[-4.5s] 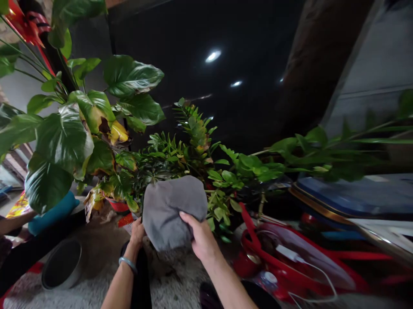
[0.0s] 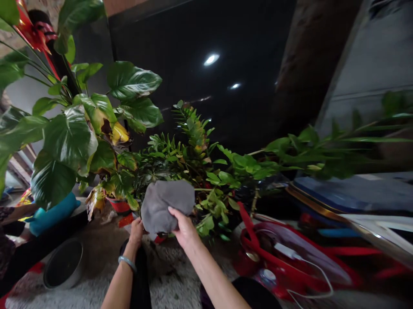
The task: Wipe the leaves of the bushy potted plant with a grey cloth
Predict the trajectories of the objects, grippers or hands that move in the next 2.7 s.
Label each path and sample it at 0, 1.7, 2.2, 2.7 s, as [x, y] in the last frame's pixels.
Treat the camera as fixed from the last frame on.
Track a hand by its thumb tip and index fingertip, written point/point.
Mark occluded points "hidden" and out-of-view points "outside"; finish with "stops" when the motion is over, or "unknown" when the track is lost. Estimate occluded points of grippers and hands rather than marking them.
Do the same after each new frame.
grey cloth: [166, 205] [168, 226] [162, 213] [167, 206]
right hand: [169, 212]/[170, 211] [170, 222]/[171, 224] [169, 219]/[170, 218] [172, 210]/[174, 212]

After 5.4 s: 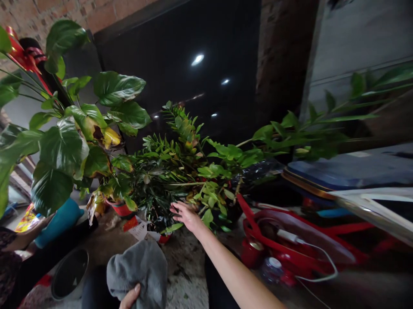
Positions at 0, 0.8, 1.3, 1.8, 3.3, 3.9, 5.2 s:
grey cloth: hidden [132, 250] [155, 222] [154, 232] [139, 190] [158, 199] [158, 211]
right hand: [174, 205]/[176, 206] [160, 219]/[164, 218] [167, 221]/[171, 221] [171, 212]/[176, 217] [168, 214]/[168, 218] [171, 216]/[170, 220] unknown

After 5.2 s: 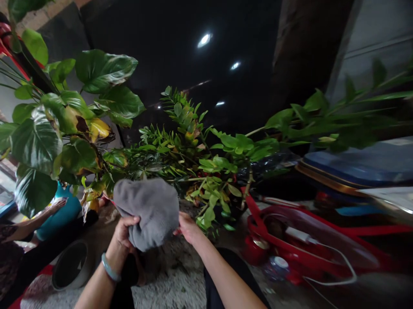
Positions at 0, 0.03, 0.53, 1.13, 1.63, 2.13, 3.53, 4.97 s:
grey cloth: [149, 210] [144, 201] [137, 213] [134, 203] [134, 211] [141, 210] [147, 229] [158, 181]
left hand: [139, 218]/[141, 207] [135, 211]/[135, 199] [124, 211]/[129, 206] [122, 203]/[126, 200] [123, 210]/[127, 206] [129, 212]/[131, 208] [137, 230]/[143, 225] [153, 193]/[155, 188]

